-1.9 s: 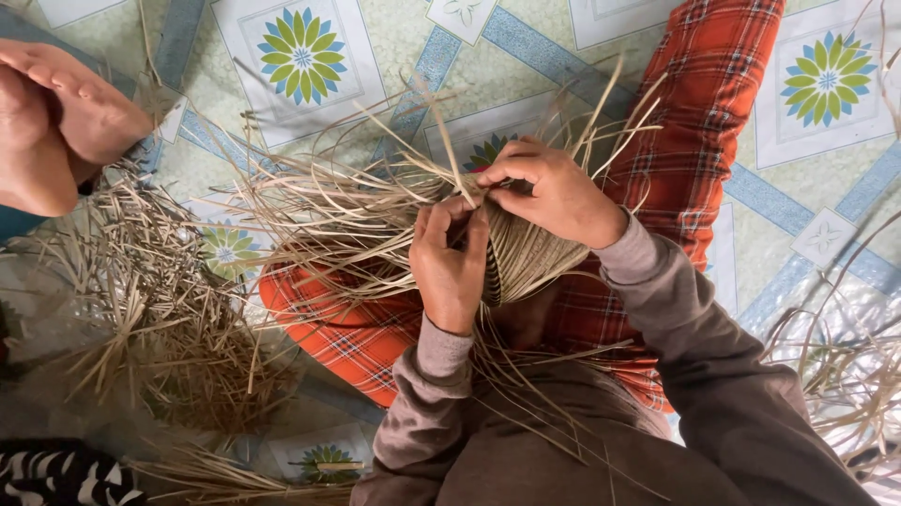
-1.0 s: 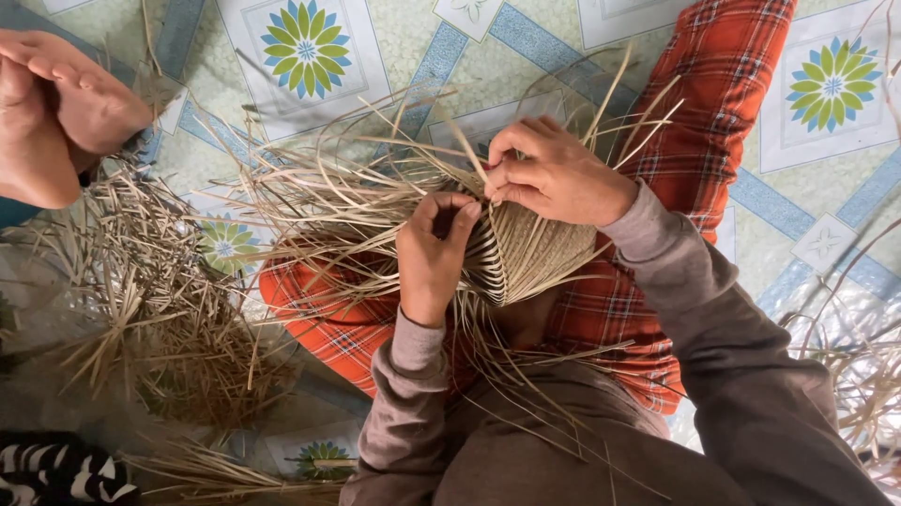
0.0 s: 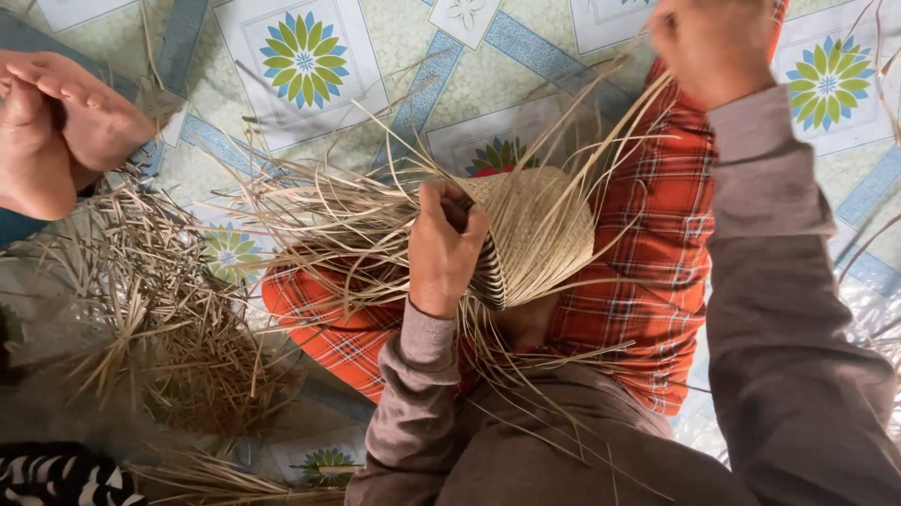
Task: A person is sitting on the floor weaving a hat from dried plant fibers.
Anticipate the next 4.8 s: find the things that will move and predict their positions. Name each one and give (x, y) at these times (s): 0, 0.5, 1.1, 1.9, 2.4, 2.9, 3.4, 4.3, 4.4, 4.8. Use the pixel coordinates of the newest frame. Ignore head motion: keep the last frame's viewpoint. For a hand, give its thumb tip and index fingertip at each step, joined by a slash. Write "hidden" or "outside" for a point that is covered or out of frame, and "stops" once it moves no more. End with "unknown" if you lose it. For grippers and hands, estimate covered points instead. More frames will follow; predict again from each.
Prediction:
left hand: (477, 215)/(459, 202) (479, 211)/(472, 202) (478, 208)/(476, 206) (455, 213)/(458, 199) (480, 202)/(472, 204) (469, 203)/(465, 215) (466, 211)/(459, 215) (452, 249)/(453, 224) (449, 221)/(456, 214) (469, 222)/(477, 238)
right hand: (660, 17)/(660, 39) outside (516, 185)/(513, 196) (494, 190)/(500, 186) (486, 197)/(500, 195) (496, 180)/(505, 182) unknown

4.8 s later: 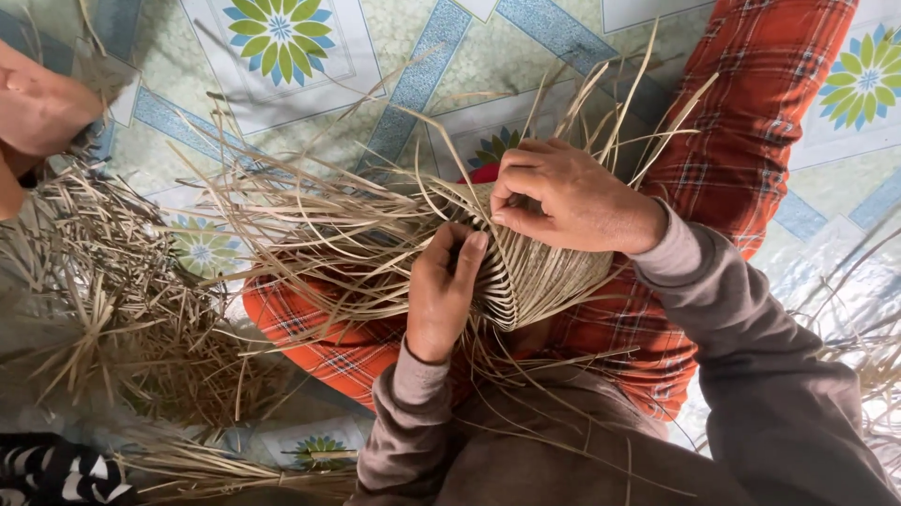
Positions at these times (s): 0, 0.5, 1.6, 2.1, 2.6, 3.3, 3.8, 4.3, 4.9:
partly woven straw hat: (527, 256) (528, 255) (513, 216) (517, 221) (525, 210) (521, 212) (528, 213) (519, 211) (516, 220)
left hand: (479, 235)/(485, 249) (471, 248)/(475, 261) (452, 214)/(464, 219) (467, 222)/(468, 222) (501, 296)/(484, 280) (516, 277)/(467, 276) (488, 175)/(439, 173) (450, 171)/(449, 169) (417, 234)/(417, 217)
right hand: (497, 215)/(510, 209) (508, 161)/(511, 151) (495, 277)/(529, 231) (472, 177)/(509, 163) (520, 173)/(529, 149) (514, 170)/(523, 156) (520, 188)/(529, 159) (485, 321)/(522, 212) (635, 149)/(634, 49)

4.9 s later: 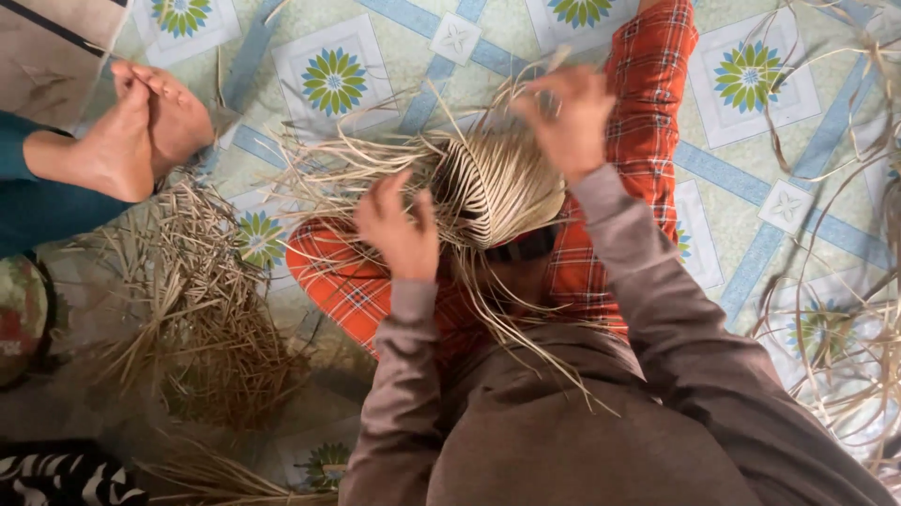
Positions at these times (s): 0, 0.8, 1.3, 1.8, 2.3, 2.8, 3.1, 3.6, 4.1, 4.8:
partly woven straw hat: (500, 186) (500, 189) (507, 190) (504, 115) (487, 49) (500, 181) (506, 193) stops
left hand: (426, 194)/(427, 190) (447, 144)/(427, 173) (442, 138)/(451, 149) (417, 133)/(408, 94) (295, 105)/(290, 79) (431, 198)/(435, 194) (436, 194)/(453, 191) (305, 234)/(278, 227) (310, 303)/(308, 257) (460, 192)/(453, 165)
right hand: (554, 83)/(553, 51) (552, 130)/(532, 154) (556, 135)/(533, 146) (608, 123)/(584, 83) (651, 86)/(594, 31) (605, 170)/(570, 150) (594, 182)/(568, 182) (719, 169)/(698, 144) (709, 191)/(708, 178) (502, 169)/(506, 129)

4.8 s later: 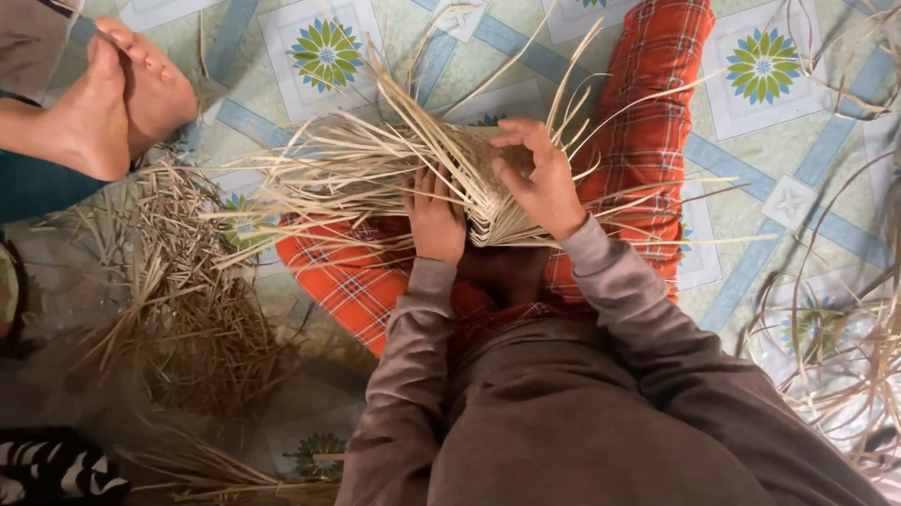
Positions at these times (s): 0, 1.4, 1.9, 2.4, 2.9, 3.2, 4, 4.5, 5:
left hand: (453, 187)/(446, 159) (479, 227)/(464, 220) (478, 225)/(477, 226) (473, 221)/(467, 208) (482, 227)/(468, 220) (472, 228)/(464, 230) (478, 227)/(467, 225) (486, 231)/(470, 226) (479, 226)/(467, 221)
right hand: (496, 165)/(502, 123) (459, 200)/(457, 211) (489, 223)/(484, 222) (491, 223)/(490, 218) (493, 222)/(494, 224) (494, 220)/(494, 221) (495, 220)/(495, 220) (494, 221)/(494, 212) (498, 222)/(497, 212)

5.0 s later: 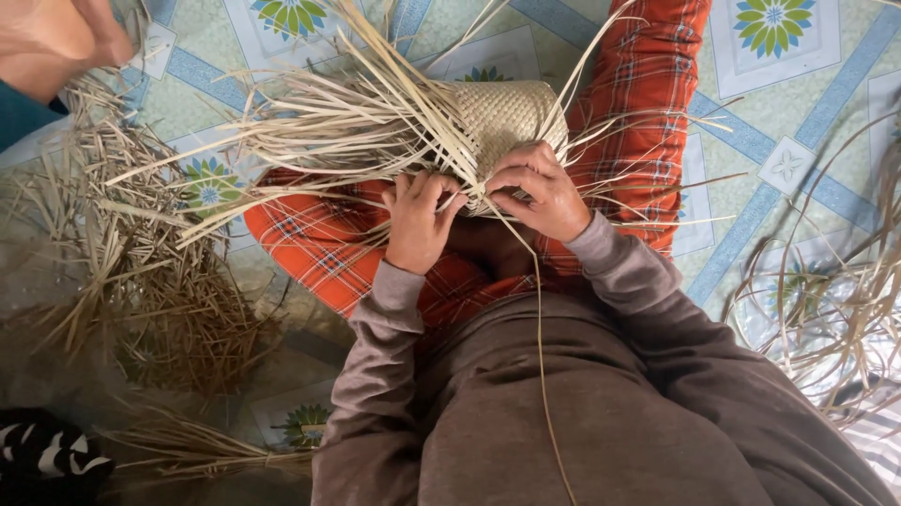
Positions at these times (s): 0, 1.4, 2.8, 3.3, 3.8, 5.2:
right hand: (489, 194)/(488, 183) (486, 180)/(465, 191) (731, 16)/(745, 15) (485, 175)/(465, 193) (475, 173)/(489, 170) (495, 165)/(486, 159)

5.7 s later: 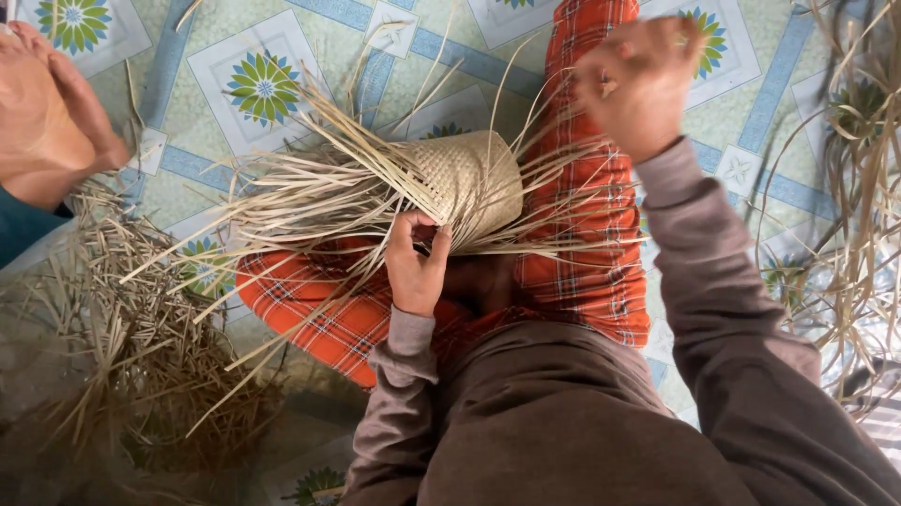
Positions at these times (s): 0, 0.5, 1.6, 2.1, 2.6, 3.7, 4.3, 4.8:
left hand: (447, 231)/(433, 226) (436, 225)/(424, 220) (315, 281)/(300, 264) (455, 234)/(437, 230) (450, 231)/(438, 229) (442, 230)/(443, 228) (444, 227)/(438, 228) (443, 228)/(429, 225)

